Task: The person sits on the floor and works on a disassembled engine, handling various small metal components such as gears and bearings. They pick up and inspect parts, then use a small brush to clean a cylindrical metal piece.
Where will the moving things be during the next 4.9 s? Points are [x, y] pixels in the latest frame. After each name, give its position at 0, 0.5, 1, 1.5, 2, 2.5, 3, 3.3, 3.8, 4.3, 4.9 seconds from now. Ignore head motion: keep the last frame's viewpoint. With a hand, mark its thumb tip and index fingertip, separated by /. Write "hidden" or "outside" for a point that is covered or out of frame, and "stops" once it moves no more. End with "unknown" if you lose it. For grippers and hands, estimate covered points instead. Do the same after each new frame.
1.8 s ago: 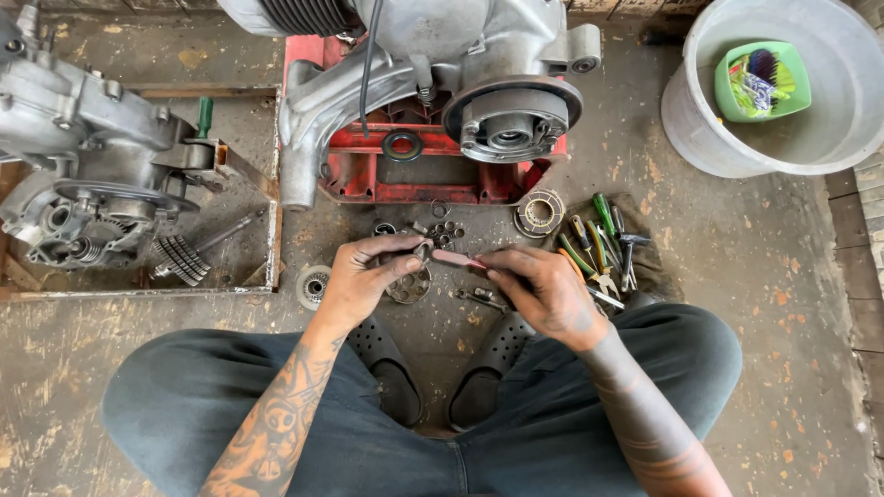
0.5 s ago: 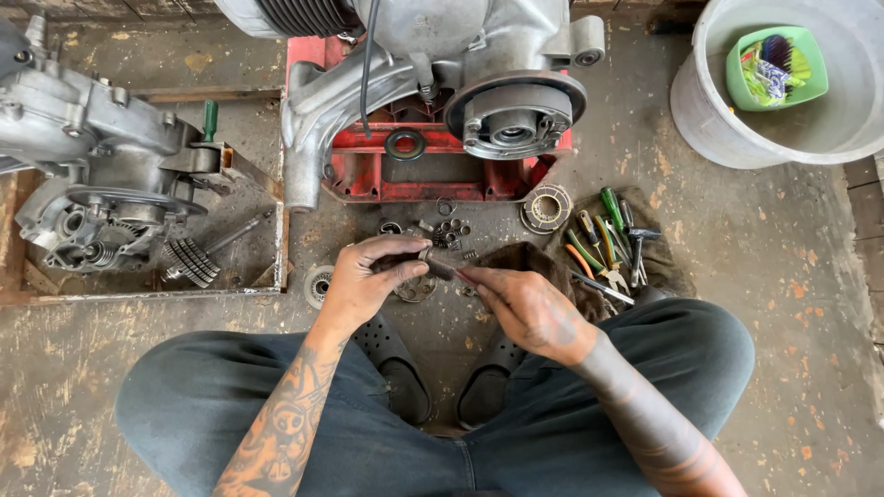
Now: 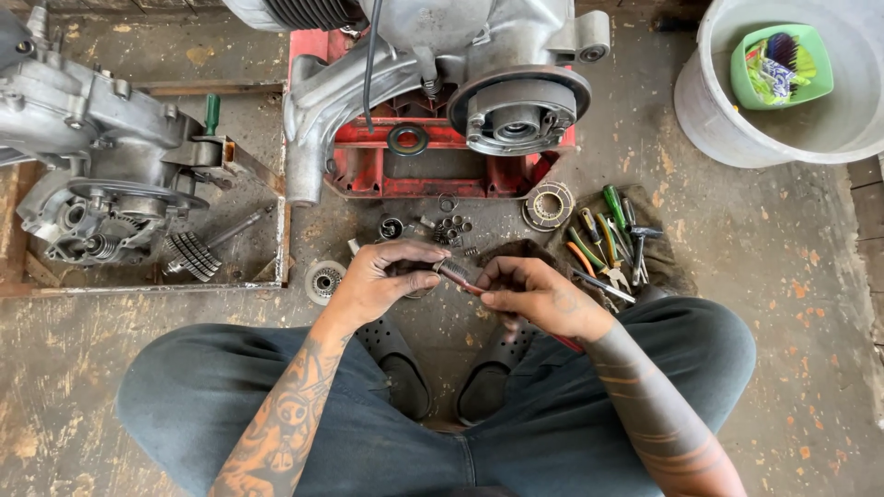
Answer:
pink toothbrush: [468, 284] [487, 285] [469, 270] [470, 263] [466, 268] [456, 273] [457, 270] [459, 258] [460, 261] [463, 269] [462, 269]
left hand: [440, 284]/[440, 259] [427, 263]/[429, 239] [437, 276]/[431, 234] [437, 280]/[430, 230] [436, 276]/[425, 216] [442, 288]/[434, 222] [435, 270]/[431, 243] [441, 271]/[435, 245] [440, 272]/[435, 247] [449, 279]/[442, 251] [454, 284]/[449, 254]
right hand: [484, 297]/[482, 294] [498, 274]/[490, 295] [484, 279]/[478, 267] [486, 274]/[484, 266] [480, 277]/[477, 270] [474, 281]/[473, 273] [474, 281]/[471, 275] [472, 276]/[468, 267] [469, 276]/[463, 264] stops

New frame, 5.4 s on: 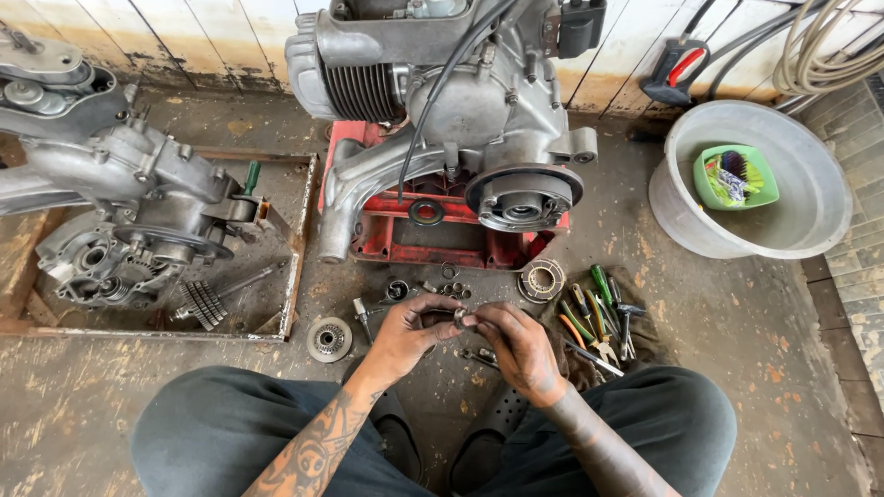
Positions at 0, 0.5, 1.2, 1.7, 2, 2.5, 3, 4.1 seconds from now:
left hand: [462, 332]/[457, 304] [462, 333]/[457, 306] [464, 333]/[457, 305] [462, 333]/[457, 305] [464, 333]/[457, 304] [466, 334]/[454, 307] [462, 327]/[448, 307] [452, 315]/[454, 293]

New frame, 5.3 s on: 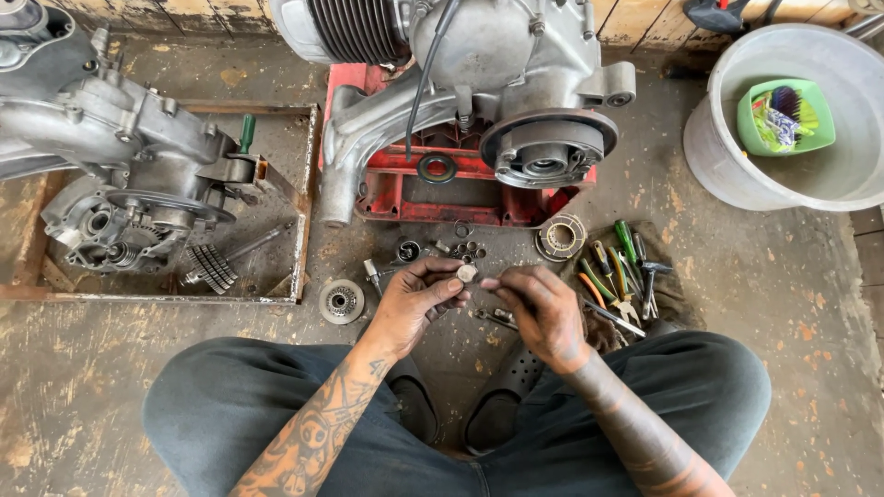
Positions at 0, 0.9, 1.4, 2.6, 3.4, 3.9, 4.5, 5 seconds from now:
small metal spring cup: [467, 273] [472, 286] [472, 298] [466, 293] [477, 298] [456, 278] [465, 289] [449, 266]
left hand: [457, 284]/[459, 265] [460, 288]/[468, 265] [466, 298]/[464, 248] [463, 298]/[452, 242] [468, 305]/[465, 244] [450, 286]/[434, 225] [462, 299]/[454, 234] [440, 277]/[422, 220]

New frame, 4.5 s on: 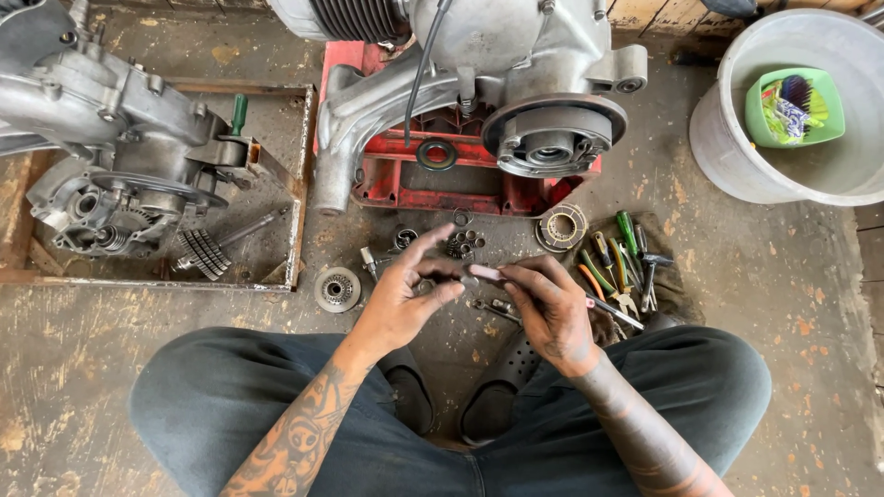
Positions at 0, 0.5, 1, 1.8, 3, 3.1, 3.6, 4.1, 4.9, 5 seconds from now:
small metal spring cup: [463, 280] [447, 257] [471, 287] [446, 261] [461, 286] [462, 287] [443, 261] [432, 254] [449, 273] [459, 282]
left hand: [459, 290]/[452, 224] [437, 268]/[419, 209] [463, 291]/[450, 222] [441, 276]/[409, 204] [458, 290]/[429, 207] [461, 292]/[431, 206] [446, 273]/[393, 197] [436, 266]/[378, 192] [446, 284]/[401, 199] [454, 286]/[414, 198]

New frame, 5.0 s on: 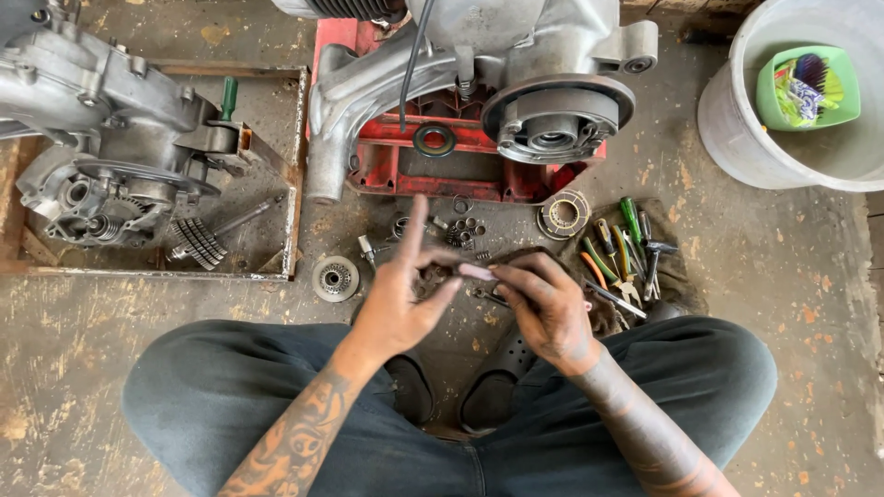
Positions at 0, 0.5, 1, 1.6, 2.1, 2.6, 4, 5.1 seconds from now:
pink toothbrush: [482, 273] [481, 273] [501, 255] [489, 265] [489, 262] [488, 260] [501, 245] [508, 219]
small metal spring cup: [459, 275] [460, 276] [434, 246] [458, 265] [451, 255] [453, 258] [447, 256] hidden
left hand: [453, 278]/[412, 187] [455, 276]/[412, 187] [443, 267]/[436, 225] [458, 269]/[463, 250] [444, 259]/[448, 241] [448, 262]/[450, 244] [458, 270]/[446, 240] [414, 281]/[411, 276]
right hand: [502, 283]/[493, 267] [502, 281]/[491, 266] [514, 271]/[506, 259] [502, 280]/[494, 270] [499, 279]/[494, 268] [499, 280]/[495, 269] [513, 261]/[512, 250] [517, 227]/[512, 219]

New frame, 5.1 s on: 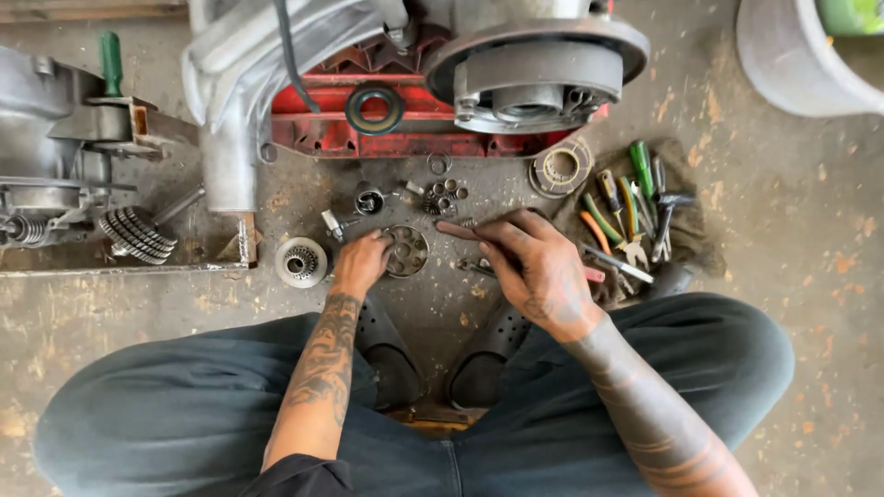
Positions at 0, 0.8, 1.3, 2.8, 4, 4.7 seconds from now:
pink toothbrush: [467, 233] [463, 226] [468, 216] [506, 189] [394, 335] [387, 339]
small metal spring cup: hidden hidden hidden [445, 195] [369, 323] [364, 329]
left hand: [391, 255]/[388, 248] [404, 247]/[410, 242] [408, 247]/[410, 238] [449, 205]/[446, 198] [374, 347]/[356, 304] [368, 354]/[350, 309]
right hand: [480, 245]/[473, 233] [476, 231]/[473, 224] [481, 225]/[479, 217] [516, 202]/[514, 193] [405, 359]/[399, 339] [398, 361]/[392, 343]

